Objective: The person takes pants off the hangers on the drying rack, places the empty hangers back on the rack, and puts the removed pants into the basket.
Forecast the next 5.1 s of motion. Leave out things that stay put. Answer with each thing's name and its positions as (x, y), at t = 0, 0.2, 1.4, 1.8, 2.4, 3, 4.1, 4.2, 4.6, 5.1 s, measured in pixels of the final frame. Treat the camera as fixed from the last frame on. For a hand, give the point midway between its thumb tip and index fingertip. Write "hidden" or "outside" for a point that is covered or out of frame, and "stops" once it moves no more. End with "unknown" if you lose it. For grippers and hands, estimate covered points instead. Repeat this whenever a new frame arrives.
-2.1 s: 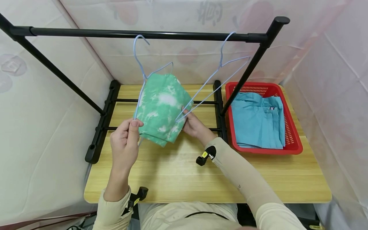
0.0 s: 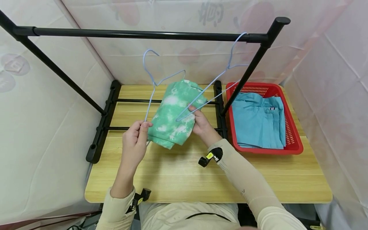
light blue wire hanger: (155, 86) (156, 86) (155, 90) (153, 90) (151, 89) (150, 87) (143, 86) stops
green tie-dye pants: (176, 114) (176, 114) (179, 114) (179, 113) (179, 112) (181, 110) stops
left hand: (150, 125) (151, 124) (151, 122) (150, 121) (147, 120) (146, 119) (140, 118) stops
right hand: (189, 103) (189, 104) (193, 105) (195, 107) (195, 107) (198, 107) (203, 109) (203, 109) (203, 111) (205, 112)

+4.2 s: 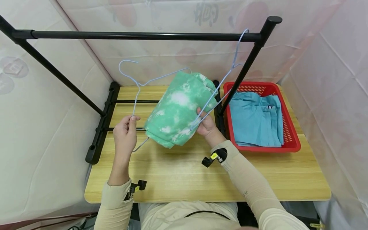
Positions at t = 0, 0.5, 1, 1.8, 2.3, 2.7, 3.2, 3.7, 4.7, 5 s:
light blue wire hanger: (140, 87) (141, 86) (139, 87) (138, 89) (139, 90) (136, 88) (134, 89) (126, 89) (130, 87) (132, 86)
green tie-dye pants: (180, 109) (179, 110) (180, 111) (178, 111) (178, 109) (179, 109) (180, 107) (185, 106) (185, 121) (190, 121)
left hand: (137, 118) (139, 117) (137, 118) (137, 118) (138, 118) (136, 117) (134, 117) (130, 117) (133, 118) (135, 118)

